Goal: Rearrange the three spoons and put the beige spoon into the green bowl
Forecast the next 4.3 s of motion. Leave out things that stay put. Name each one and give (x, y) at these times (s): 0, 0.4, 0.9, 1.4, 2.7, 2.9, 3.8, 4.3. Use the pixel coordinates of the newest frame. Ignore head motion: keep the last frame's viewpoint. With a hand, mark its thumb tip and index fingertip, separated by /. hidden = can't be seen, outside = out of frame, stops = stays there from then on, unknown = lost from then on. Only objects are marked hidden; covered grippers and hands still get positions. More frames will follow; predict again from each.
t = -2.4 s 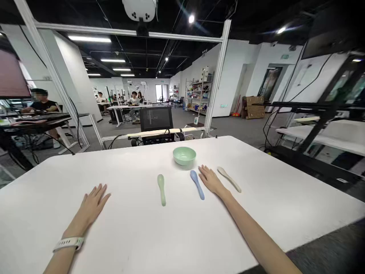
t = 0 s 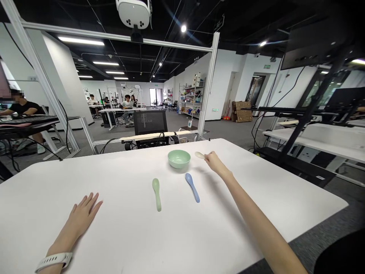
beige spoon: (204, 158) (183, 157) (180, 161) (183, 161) (183, 161) (183, 161) (192, 151) (216, 174)
right hand: (204, 158)/(204, 163) (185, 157)/(183, 157) (180, 161)/(180, 160) (203, 161)/(200, 155) (198, 162)/(195, 159) (187, 155)/(185, 154) (191, 152)/(191, 154) (214, 170)/(215, 175)

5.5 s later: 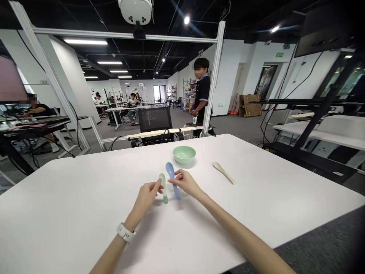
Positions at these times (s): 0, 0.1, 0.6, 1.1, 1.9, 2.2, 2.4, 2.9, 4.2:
blue spoon: (173, 180) (166, 184) (147, 187) (163, 187) stops
green spoon: (164, 189) (164, 189) (163, 187) (186, 177) (195, 181) stops
left hand: (163, 178)/(163, 191) (165, 175)/(166, 190) (152, 176)/(146, 188) (165, 183)/(161, 181) (167, 180)/(162, 182) (159, 179)/(161, 180) (171, 194)/(170, 182) (171, 194)/(170, 181) (109, 191)/(105, 181)
right hand: (166, 180)/(174, 177) (157, 185)/(167, 179) (160, 184)/(166, 179) (188, 180)/(187, 174) (200, 171)/(202, 168) (221, 171)/(226, 168) (224, 172)/(224, 173) (224, 172)/(224, 174) (199, 172)/(199, 164)

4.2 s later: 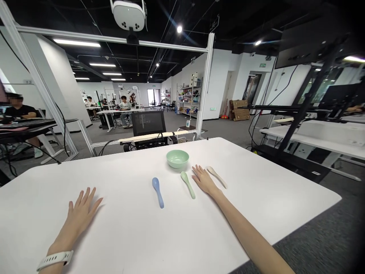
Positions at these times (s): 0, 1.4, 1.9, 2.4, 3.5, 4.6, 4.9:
beige spoon: (217, 177) (217, 177) (217, 177) (217, 177) (217, 177) (181, 157) (178, 161)
left hand: (98, 200)/(93, 189) (110, 181)/(112, 177) (94, 176)/(102, 176) (100, 179)/(104, 179) (102, 202)/(96, 193) stops
right hand: (193, 176)/(193, 167) (214, 174)/(217, 178) (213, 171)/(216, 175) (217, 178)/(218, 178) (200, 174)/(199, 167) (181, 159)/(182, 156) (179, 161)/(180, 158)

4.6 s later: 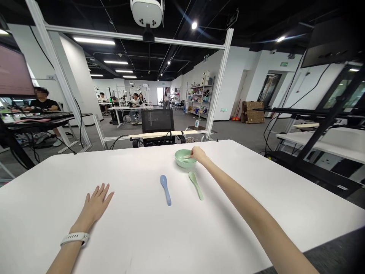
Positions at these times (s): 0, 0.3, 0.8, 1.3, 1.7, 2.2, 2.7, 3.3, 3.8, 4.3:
beige spoon: (190, 157) (187, 160) (190, 160) (190, 160) (190, 160) (188, 159) (199, 152) (224, 176) (182, 175) (149, 191)
left hand: (111, 194)/(107, 185) (111, 194)/(107, 185) (111, 194)/(107, 184) (111, 194)/(107, 185) (110, 194)/(107, 185) (111, 194)/(107, 185) (111, 194)/(108, 185) (111, 193)/(108, 185) (151, 180)/(152, 187) (153, 182)/(149, 193)
right hand: (189, 158)/(191, 156) (187, 160)/(188, 157) (208, 168)/(205, 160) (201, 179)/(201, 173) (202, 179)/(202, 173) (190, 157)/(189, 156) (197, 153)/(198, 154) (223, 175)/(224, 175) (182, 177)/(183, 172) (161, 185)/(164, 184)

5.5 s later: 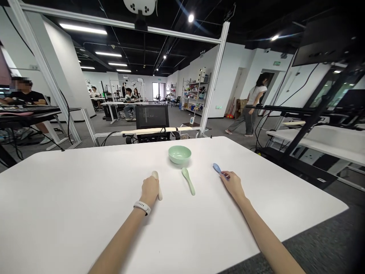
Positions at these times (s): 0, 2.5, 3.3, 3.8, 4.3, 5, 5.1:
left hand: (162, 183)/(156, 180) (159, 187)/(153, 182) (130, 170)/(129, 171) (88, 186)/(89, 175) (91, 188)/(92, 179) (93, 190)/(92, 181) (94, 191)/(92, 182)
right hand: (219, 172)/(220, 174) (223, 176)/(222, 173) (213, 165)/(212, 160) (195, 171)/(194, 164) stops

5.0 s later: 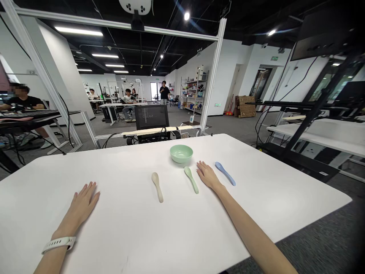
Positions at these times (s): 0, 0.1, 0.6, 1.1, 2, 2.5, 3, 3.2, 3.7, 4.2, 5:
beige spoon: (157, 187) (157, 187) (158, 185) (173, 161) (181, 156) (183, 157) (183, 157) (183, 157) (183, 157) (179, 154) (158, 181)
right hand: (198, 169)/(197, 163) (199, 167)/(197, 161) (154, 189)/(158, 183) (174, 164)/(171, 163) (180, 154)/(182, 154) (199, 169)/(197, 161) (197, 173)/(196, 167) (197, 172)/(196, 167) (195, 155)/(192, 153) (180, 153)/(181, 153) (160, 186)/(157, 184)

